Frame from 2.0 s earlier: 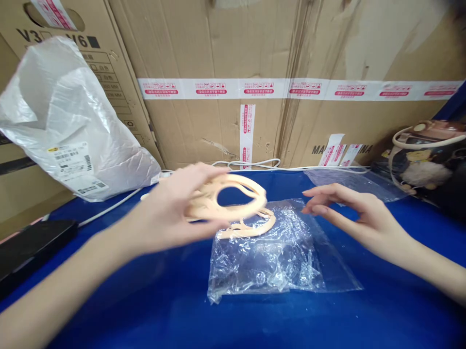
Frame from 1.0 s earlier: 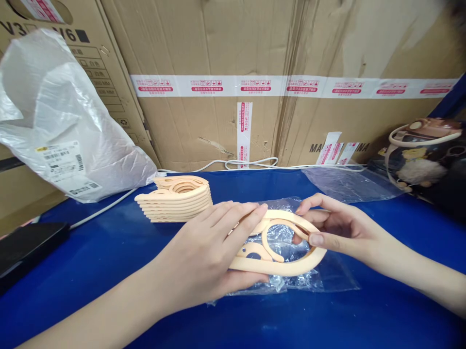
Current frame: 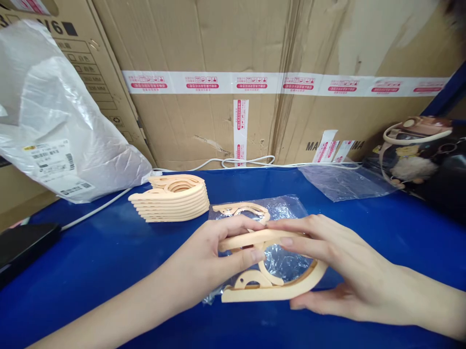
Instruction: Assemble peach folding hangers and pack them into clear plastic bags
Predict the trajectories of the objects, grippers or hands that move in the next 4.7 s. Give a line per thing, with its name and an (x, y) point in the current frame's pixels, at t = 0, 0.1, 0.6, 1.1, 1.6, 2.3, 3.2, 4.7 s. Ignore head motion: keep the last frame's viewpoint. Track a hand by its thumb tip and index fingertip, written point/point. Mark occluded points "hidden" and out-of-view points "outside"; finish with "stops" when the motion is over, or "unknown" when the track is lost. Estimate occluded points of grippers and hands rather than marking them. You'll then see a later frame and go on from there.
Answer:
peach folding hanger: (271, 266) (270, 265) (336, 202) (287, 250) (271, 256) (246, 262) (247, 281) (247, 281)
peach folding hanger: (170, 186) (170, 186) (170, 186) (170, 186) (170, 186) (170, 186) (170, 186) (265, 237)
clear plastic bag: (266, 242) (266, 242) (269, 247) (268, 246) (269, 246) (269, 247) (270, 259) (270, 259)
left hand: (265, 250)/(274, 236) (268, 249)/(269, 233) (219, 303)/(236, 209) (218, 306)/(236, 218) (231, 286)/(236, 219) (234, 294)/(235, 219) (219, 254)/(227, 182) (280, 279)/(269, 206)
right hand: (295, 302)/(271, 244) (292, 299)/(269, 243) (347, 219)/(323, 180) (307, 278)/(278, 223) (304, 259)/(278, 216) (283, 263)/(263, 224) (293, 233)/(278, 215) (294, 248)/(274, 196)

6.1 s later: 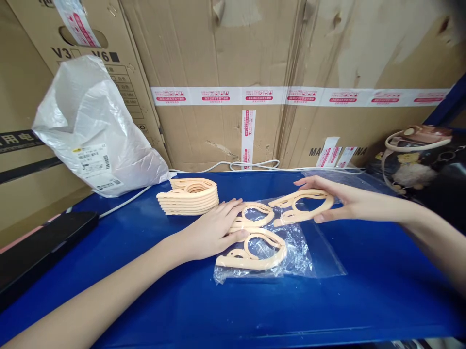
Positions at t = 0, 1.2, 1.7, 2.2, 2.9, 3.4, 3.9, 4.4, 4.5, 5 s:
peach folding hanger: (253, 251) (253, 251) (253, 251) (253, 251) (253, 251) (255, 251) (262, 254) (255, 255) stops
peach folding hanger: (302, 207) (257, 219) (257, 220) (257, 219) (256, 214) stops
left hand: (249, 232)/(248, 207) (219, 209)/(236, 206) (224, 211)/(236, 208) (223, 210)/(236, 207) (245, 222)/(246, 223) (252, 235)/(250, 232) (271, 260)/(264, 262) (205, 204)/(209, 171) (190, 204)/(198, 171) (188, 198)/(194, 175)
right hand: (313, 217)/(294, 187) (280, 220)/(275, 188) (277, 225)/(274, 193) (284, 218)/(275, 192) (287, 208)/(278, 192) (287, 214)/(274, 193) (285, 216)/(272, 196) (296, 206)/(284, 190) stops

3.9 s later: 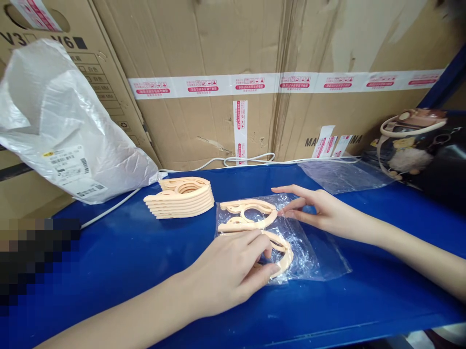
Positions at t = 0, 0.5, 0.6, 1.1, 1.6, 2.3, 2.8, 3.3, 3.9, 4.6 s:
peach folding hanger: (180, 187) (180, 187) (180, 187) (181, 185) (196, 191) (213, 189) (269, 223) (269, 220) (272, 226) (352, 214)
left hand: (272, 263)/(264, 265) (196, 205)/(200, 168) (181, 206)/(188, 170) (178, 200)/(184, 174) (207, 209)/(208, 181) (202, 188)/(203, 197) (256, 249)/(257, 255) (261, 251)/(260, 210) (271, 251)/(262, 207) (223, 277)/(231, 276)
right hand: (285, 213)/(269, 191) (296, 200)/(281, 184) (296, 201)/(281, 185) (297, 199)/(284, 183) (302, 192)/(290, 180) (300, 192)/(288, 183) (284, 227)/(264, 199) (285, 222)/(269, 200) (286, 260)/(269, 195) (356, 234)/(338, 194)

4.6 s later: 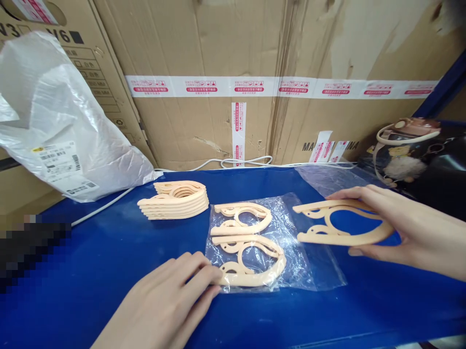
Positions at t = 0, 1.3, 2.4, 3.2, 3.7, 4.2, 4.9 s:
peach folding hanger: (345, 222) hidden (326, 241) (330, 237) (325, 223) (334, 226) (302, 184)
left hand: (211, 284)/(221, 283) (209, 278)/(223, 281) (209, 278)/(224, 277) (208, 280)/(225, 281) (207, 284)/(223, 282) (209, 283)/(224, 279) (291, 248)/(280, 231)

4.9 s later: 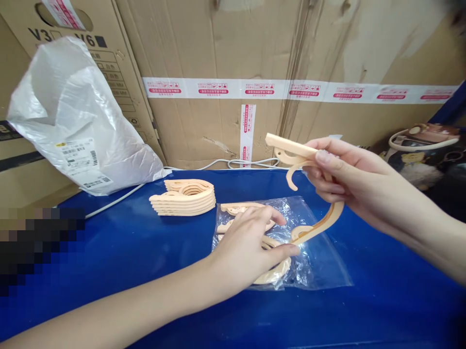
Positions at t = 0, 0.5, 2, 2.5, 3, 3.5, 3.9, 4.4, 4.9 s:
peach folding hanger: (315, 186) (317, 184) (281, 214) (345, 209) (334, 234) (306, 248) (306, 249) (295, 251) (293, 241)
clear plastic bag: (280, 247) (280, 247) (280, 247) (284, 250) (278, 250) (270, 244) (274, 246) stops
left hand: (300, 249)/(289, 231) (307, 219)/(301, 236) (263, 193)/(271, 214) (285, 242)/(308, 245) (297, 240)/(306, 251) (245, 283)/(257, 231) (234, 282)/(241, 231) stops
right hand: (313, 151)/(305, 158) (320, 152)/(313, 161) (287, 240)/(274, 191) (345, 228)/(324, 190) (347, 256)/(305, 211) (335, 266)/(292, 221) (329, 273)/(292, 221) (311, 261)/(284, 218) (291, 228)/(293, 220)

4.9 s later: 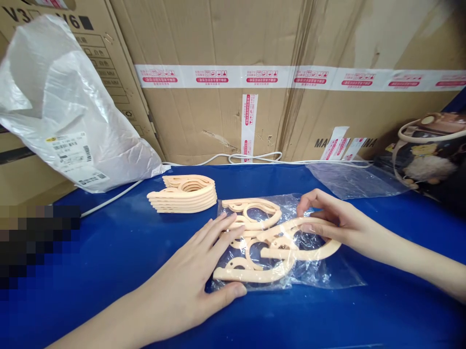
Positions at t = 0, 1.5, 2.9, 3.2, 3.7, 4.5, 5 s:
peach folding hanger: (252, 261) (252, 261) (252, 261) (252, 261) (257, 272) (258, 274) (258, 265)
peach folding hanger: (300, 239) (285, 253) (263, 255) (263, 256) (263, 257) (262, 258) (262, 250)
left hand: (240, 282)/(245, 230) (239, 284)/(264, 248) (224, 281)/(221, 268) (223, 276)/(224, 266) (223, 280)/(233, 264) (223, 287)/(232, 274) (228, 269)/(242, 262)
right hand: (299, 227)/(300, 217) (317, 261)/(298, 215) (300, 258)/(285, 224) (301, 260)/(282, 234) (273, 246)/(263, 211) (276, 242)/(262, 212) (273, 237)/(262, 211)

